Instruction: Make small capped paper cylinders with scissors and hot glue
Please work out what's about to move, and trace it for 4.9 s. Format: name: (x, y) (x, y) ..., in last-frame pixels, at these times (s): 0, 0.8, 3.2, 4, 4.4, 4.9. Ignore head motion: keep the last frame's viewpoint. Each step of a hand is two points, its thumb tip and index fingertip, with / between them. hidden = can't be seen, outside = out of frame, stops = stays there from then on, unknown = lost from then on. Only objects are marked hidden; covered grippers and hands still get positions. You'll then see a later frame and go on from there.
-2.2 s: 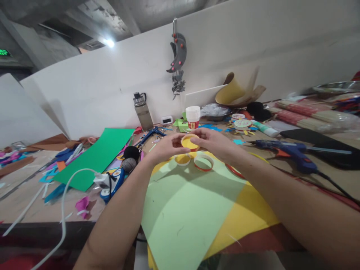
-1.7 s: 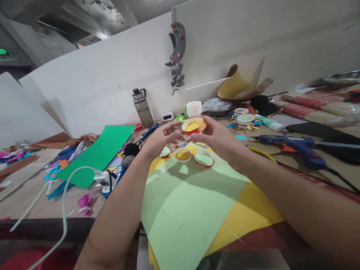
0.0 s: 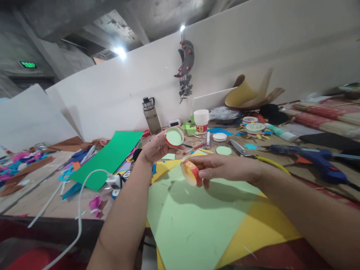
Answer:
wide red paper ring with yellow base: (191, 173) (210, 146) hidden (211, 151) (212, 157) (211, 160)
small red paper ring with green base: (174, 137) (190, 158) (184, 159) (184, 151) (186, 158) (186, 153)
left hand: (167, 133)/(178, 129) (193, 165)/(196, 151) (187, 168)/(192, 153) (185, 157)/(187, 145) (187, 164)/(192, 152) (189, 161)/(193, 146)
right hand: (196, 174)/(180, 165) (208, 154)/(206, 142) unknown

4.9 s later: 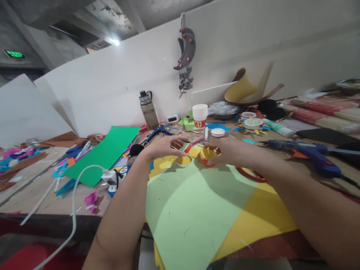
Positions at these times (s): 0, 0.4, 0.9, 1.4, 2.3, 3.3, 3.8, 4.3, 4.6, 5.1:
wide red paper ring with yellow base: (209, 155) (207, 148) (204, 161) (208, 187) stops
small red paper ring with green base: (183, 149) (185, 151) (184, 162) (179, 181) stops
white paper ring with green base: (183, 160) (183, 160) (183, 160) (183, 160) (184, 155) (190, 143) (174, 157) stops
yellow paper disc: (183, 160) (183, 160) (183, 160) (183, 160) (184, 156) (190, 144) (174, 158) stops
yellow paper disc: hidden hidden hidden (194, 152) (194, 152) (194, 152) (194, 152) (194, 152) (194, 140) (184, 140)
left hand: (187, 156)/(191, 141) (186, 158)/(190, 143) (180, 171)/(192, 155) (176, 177)/(184, 171) (184, 164)/(187, 150) (191, 153)/(192, 136) (174, 166)/(179, 151) (181, 144)/(180, 143) (188, 143)/(188, 140) (183, 141)/(182, 140)
right hand: (209, 161)/(204, 150) (208, 157)/(198, 142) (211, 170)/(192, 155) (212, 177)/(207, 172) (210, 164)/(199, 148) (204, 135)/(200, 138) (201, 145)/(201, 144) (198, 157)/(196, 150) (192, 143)/(194, 144) (197, 140)/(198, 140)

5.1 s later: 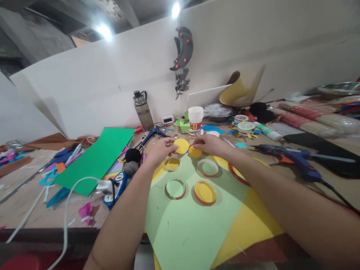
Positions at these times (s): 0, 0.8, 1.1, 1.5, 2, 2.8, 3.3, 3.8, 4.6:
white paper ring with green base: (172, 164) (172, 163) (175, 151) (183, 144) (184, 144) (179, 139) (179, 140) (179, 141) (175, 137)
yellow paper disc: (172, 164) (172, 164) (175, 151) (184, 144) (190, 143) (200, 141) (211, 167) (206, 166) (206, 166)
yellow paper disc: (181, 146) (188, 156) (187, 159) stops
left hand: (180, 147)/(179, 145) (172, 172)/(175, 155) (178, 159)/(179, 144) (188, 153)/(188, 132) (179, 152)/(191, 135) (183, 148)/(179, 131) (183, 146)/(179, 132) (183, 147)/(180, 132) (177, 141)/(175, 128)
right hand: (193, 145)/(194, 144) (187, 164)/(185, 154) (183, 148)/(181, 143) (183, 149)/(177, 144) (185, 148)/(179, 141) (196, 141)/(192, 138) (209, 160)/(204, 160) (212, 157)/(208, 159) (190, 164)/(184, 153)

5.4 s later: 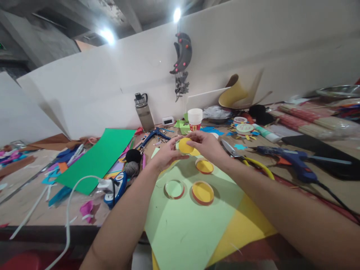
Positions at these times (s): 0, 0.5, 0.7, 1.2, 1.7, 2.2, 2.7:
white paper ring with green base: (178, 146) (174, 143) (172, 142) (181, 141) (186, 139) (182, 137) (180, 135)
yellow paper disc: (186, 146) (189, 143) (186, 153) (186, 159) stops
left hand: (187, 154)/(187, 137) (176, 149)/(176, 136) (171, 144)/(171, 133) (182, 142)/(180, 133) (188, 151)/(185, 129) (180, 141)/(180, 127) (173, 135)/(176, 124)
right hand: (187, 142)/(185, 139) (191, 139)/(189, 136) (187, 147)/(186, 146) (188, 139)/(187, 138) (191, 139)/(190, 134) (191, 131)/(190, 137) (182, 144)/(184, 131)

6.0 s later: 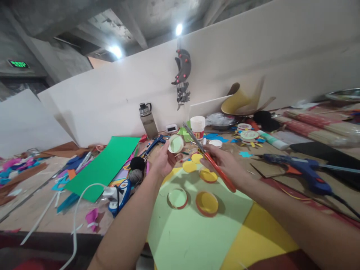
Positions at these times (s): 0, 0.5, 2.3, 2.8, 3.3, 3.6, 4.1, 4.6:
white paper ring with green base: (176, 144) (191, 152) (180, 147) (179, 146) (181, 149) (181, 147) (185, 150) (184, 150)
scissors with red and yellow handles: (205, 152) (209, 148) (232, 169) (239, 188) stops
blue hot glue gun: (300, 167) (300, 167) (300, 167) (302, 167) (317, 132) (220, 125) (214, 134) (214, 134)
left hand: (170, 139)/(178, 138) (192, 150)/(192, 145) (180, 144)/(178, 143) (178, 142)/(175, 142) (182, 146)/(177, 144) (183, 147)/(180, 144) (186, 150)/(185, 145) (186, 152)/(184, 146)
right hand: (198, 159)/(196, 150) (194, 160)/(200, 145) (235, 176)/(233, 164) (298, 175)/(303, 173) (297, 150)/(308, 149) (213, 147)/(211, 138) (205, 152)/(203, 143) (206, 153)/(204, 142)

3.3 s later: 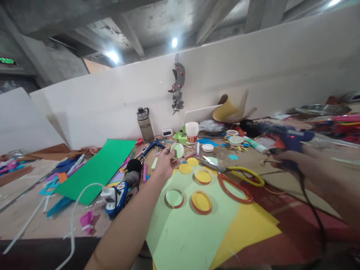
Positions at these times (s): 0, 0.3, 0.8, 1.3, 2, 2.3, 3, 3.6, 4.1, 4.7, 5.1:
blue hot glue gun: (284, 137) (212, 129) (207, 137) stops
left hand: (178, 149)/(174, 147) (179, 150)/(176, 147) (182, 153)/(181, 148) (182, 154)/(180, 149) (181, 150)/(177, 147) (182, 151)/(179, 147) (183, 152)/(180, 148) stops
right hand: (273, 152)/(280, 152) (206, 148)/(205, 141) (199, 153)/(198, 146) stops

